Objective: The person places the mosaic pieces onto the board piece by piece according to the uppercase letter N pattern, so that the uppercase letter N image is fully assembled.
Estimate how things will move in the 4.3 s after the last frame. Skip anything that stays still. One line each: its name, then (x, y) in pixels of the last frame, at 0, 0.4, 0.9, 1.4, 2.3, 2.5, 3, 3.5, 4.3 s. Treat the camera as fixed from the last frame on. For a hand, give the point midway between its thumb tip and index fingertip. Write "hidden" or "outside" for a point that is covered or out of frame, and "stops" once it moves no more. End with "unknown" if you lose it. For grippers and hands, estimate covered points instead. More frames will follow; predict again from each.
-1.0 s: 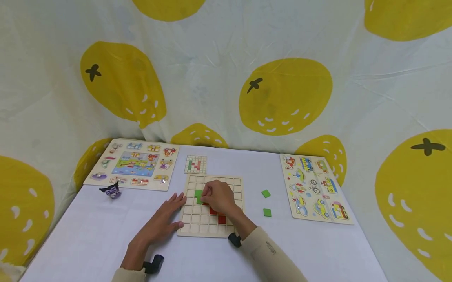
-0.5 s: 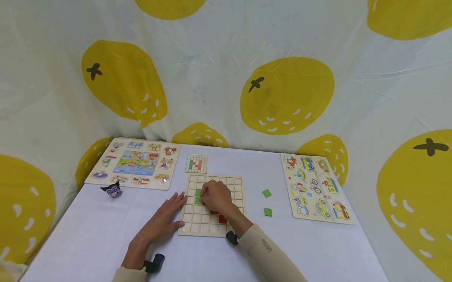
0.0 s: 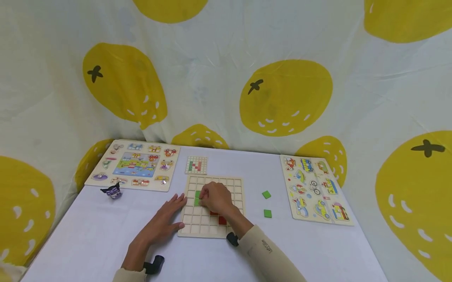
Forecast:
green square mosaic tile: (266, 194) (266, 194) (266, 194) (266, 194) (267, 195) (267, 195) (254, 196) (234, 198) (204, 207)
right hand: (203, 202) (210, 197) (237, 193) (263, 194) (269, 197) (270, 197) (259, 195) (240, 197) (210, 206)

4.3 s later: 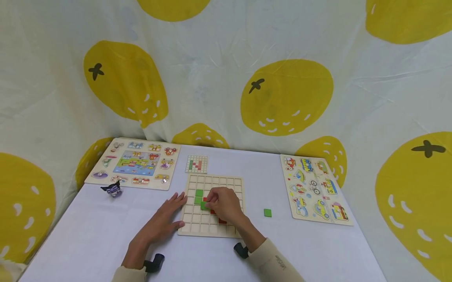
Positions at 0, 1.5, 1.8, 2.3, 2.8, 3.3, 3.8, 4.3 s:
green square mosaic tile: (268, 212) (268, 212) (268, 212) (268, 212) (266, 212) (256, 213) (242, 211) (219, 214)
right hand: (210, 205) (225, 204) (244, 204) (268, 210) (273, 215) (262, 214) (247, 211) (225, 214)

